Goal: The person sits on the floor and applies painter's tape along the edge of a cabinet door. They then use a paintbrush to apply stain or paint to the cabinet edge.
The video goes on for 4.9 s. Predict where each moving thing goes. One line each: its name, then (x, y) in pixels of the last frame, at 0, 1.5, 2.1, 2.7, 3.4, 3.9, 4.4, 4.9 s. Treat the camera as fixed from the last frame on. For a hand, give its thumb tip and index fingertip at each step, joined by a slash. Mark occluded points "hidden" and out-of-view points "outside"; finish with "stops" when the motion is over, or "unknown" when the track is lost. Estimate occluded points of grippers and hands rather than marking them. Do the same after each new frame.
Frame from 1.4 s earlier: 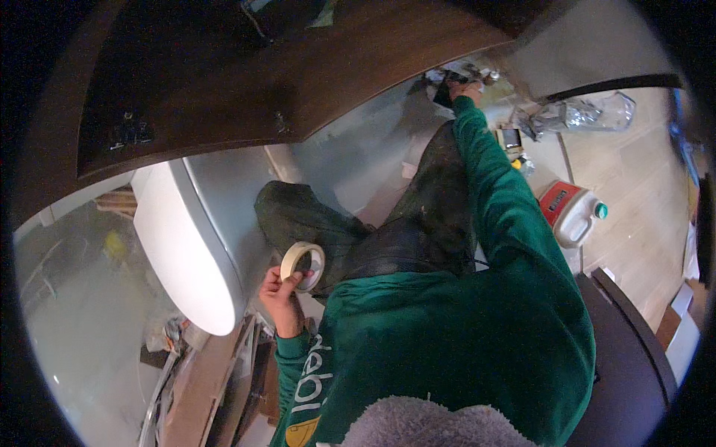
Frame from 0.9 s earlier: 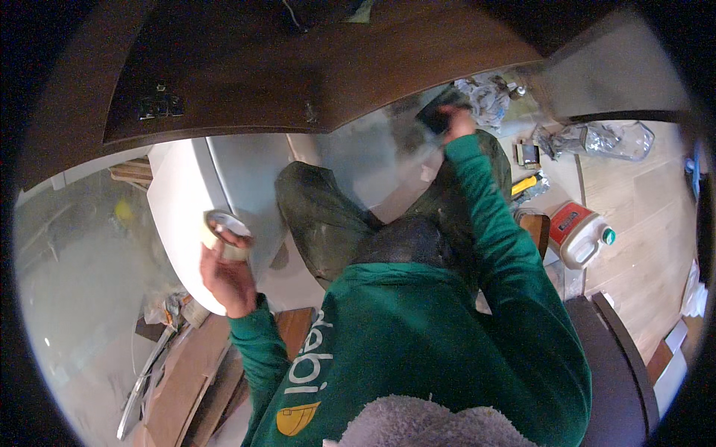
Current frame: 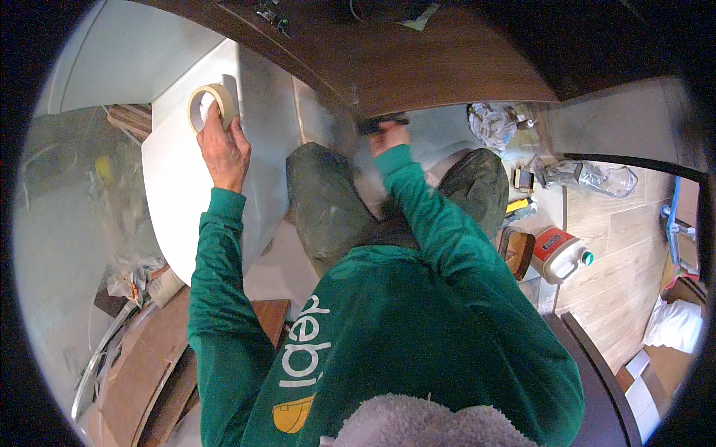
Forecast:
dark sanding block: (381, 124) (372, 153) (422, 117) (464, 129) (471, 112) (515, 110) (390, 143) (483, 125)
right hand: (400, 118)/(398, 122) (373, 150)/(371, 148) (430, 125)/(428, 121) (470, 130)/(469, 132) (487, 106)/(481, 106) (513, 106)/(514, 103) (404, 152)/(404, 141) (504, 114)/(494, 114)

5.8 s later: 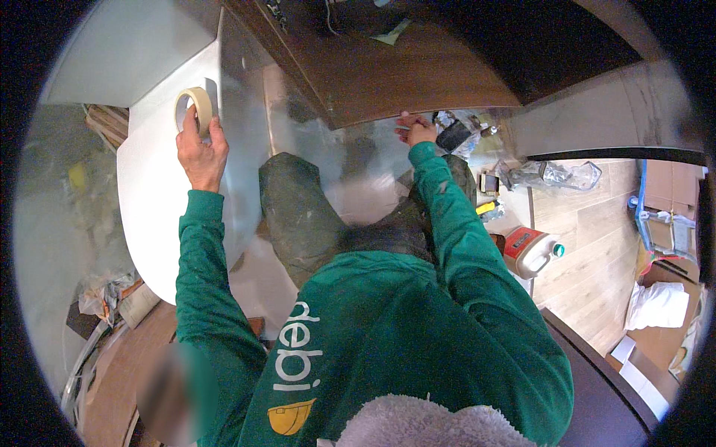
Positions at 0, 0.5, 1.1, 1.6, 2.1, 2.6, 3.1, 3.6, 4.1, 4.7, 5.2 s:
roll of masking tape: (192, 112) (188, 113) (184, 118) (184, 119) (185, 117) (185, 116) (184, 117) stops
dark sanding block: (453, 135) (453, 135) (462, 135) (440, 126) (432, 127) (375, 138) (357, 152) (419, 124) (431, 122) (488, 116) (460, 116)
left hand: (213, 120)/(195, 104) (207, 118)/(186, 105) (201, 123)/(182, 111) (203, 123)/(181, 114) (204, 122)/(183, 113) (206, 120)/(183, 113) (205, 119)/(181, 112) (202, 120)/(180, 112) (199, 122)/(177, 113) stops
right hand: (406, 110)/(402, 117) (413, 134)/(412, 130) (462, 132)/(461, 133) (443, 109)/(445, 120) (423, 111)/(427, 119) (369, 122)/(382, 127) (352, 132)/(359, 136) (415, 113)/(424, 119) (429, 109)/(438, 113) (488, 104)/(486, 111) (474, 107)/(466, 110)

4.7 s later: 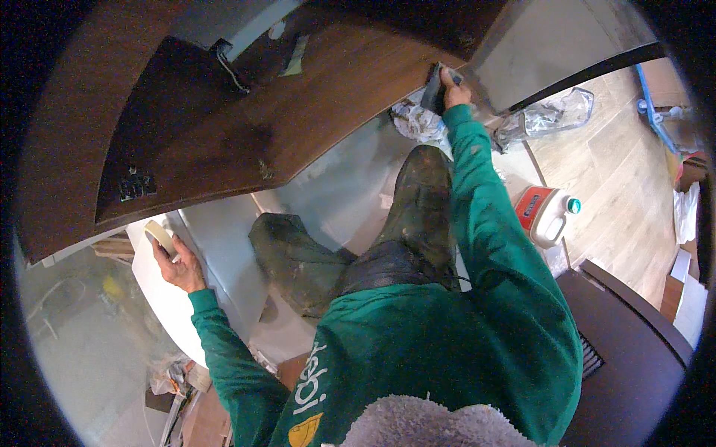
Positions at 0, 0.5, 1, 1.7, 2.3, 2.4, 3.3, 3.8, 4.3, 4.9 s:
dark sanding block: (439, 89) (407, 105) (422, 94) (453, 81) (447, 103) (431, 110) (371, 142) (343, 162) (395, 127) (392, 126)
right hand: (436, 74)/(439, 81) (420, 86)/(418, 91) (447, 69)/(457, 76) (464, 65)/(462, 70) (440, 91)/(450, 62) (426, 106)/(431, 75) (366, 120)/(382, 117) (336, 137)/(352, 139) (408, 123)/(423, 125) (308, 207)/(300, 190)

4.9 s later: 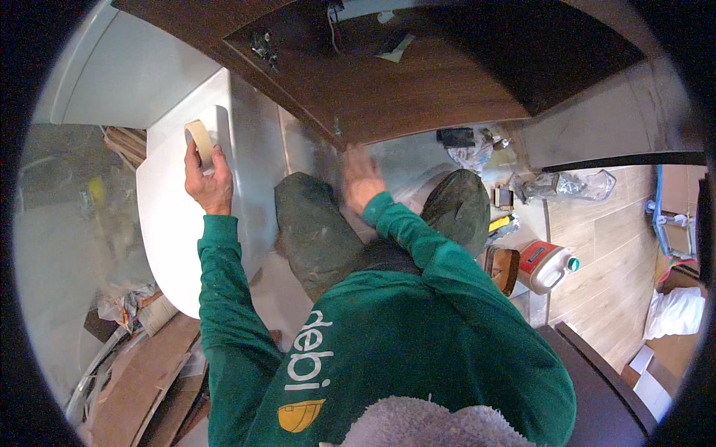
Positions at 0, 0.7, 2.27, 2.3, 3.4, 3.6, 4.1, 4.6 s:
roll of masking tape: (199, 144) (176, 152) (335, 247) (340, 249) (361, 227) (416, 214) (448, 170) (427, 217)
left hand: (215, 145)/(193, 138) (190, 152)/(169, 145) (293, 243)/(318, 216) (302, 256)/(331, 235) (269, 136)/(268, 132) (316, 149)/(314, 145) (377, 174)/(367, 161) (425, 194)/(429, 200)
right hand: (347, 182)/(346, 164) (321, 137)/(323, 128) (373, 209)/(341, 214) (379, 212)/(345, 220) (367, 223)/(368, 190) (413, 206)/(419, 193) (437, 170)/(442, 163) (434, 196)/(431, 189)

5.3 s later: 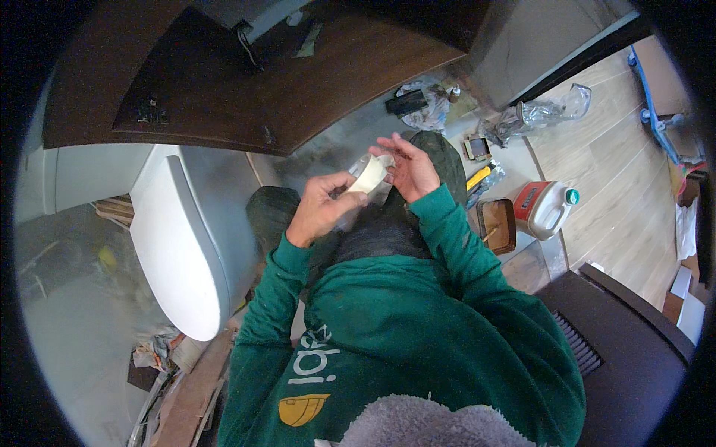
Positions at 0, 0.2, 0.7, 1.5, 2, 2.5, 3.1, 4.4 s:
roll of masking tape: (366, 179) (361, 181) (362, 179) (299, 219) (302, 197) stops
left hand: (363, 198)/(362, 194) (359, 201)/(356, 196) (362, 198)/(357, 196) (303, 214)/(299, 217) (308, 190)/(304, 194) stops
right hand: (400, 133)/(378, 142) (402, 138)/(385, 137) (395, 149)/(392, 143) (471, 81)/(471, 79) (460, 63)/(462, 63) (460, 58)/(461, 58) (458, 59)/(460, 60) (437, 72)/(429, 74)

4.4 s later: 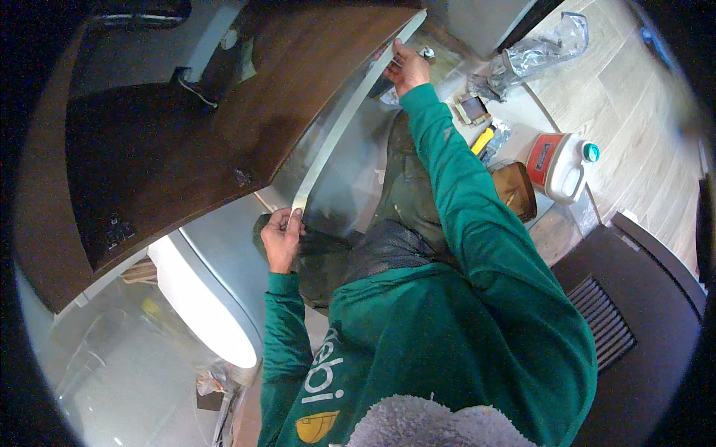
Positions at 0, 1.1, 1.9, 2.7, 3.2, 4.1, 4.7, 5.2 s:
right hand: (397, 41)/(391, 45) (393, 39)/(385, 44) (395, 39)/(386, 42) (399, 38)/(395, 43) (396, 37)/(392, 42) (415, 18)/(402, 19) (414, 18)/(397, 26) (377, 65)/(370, 68)

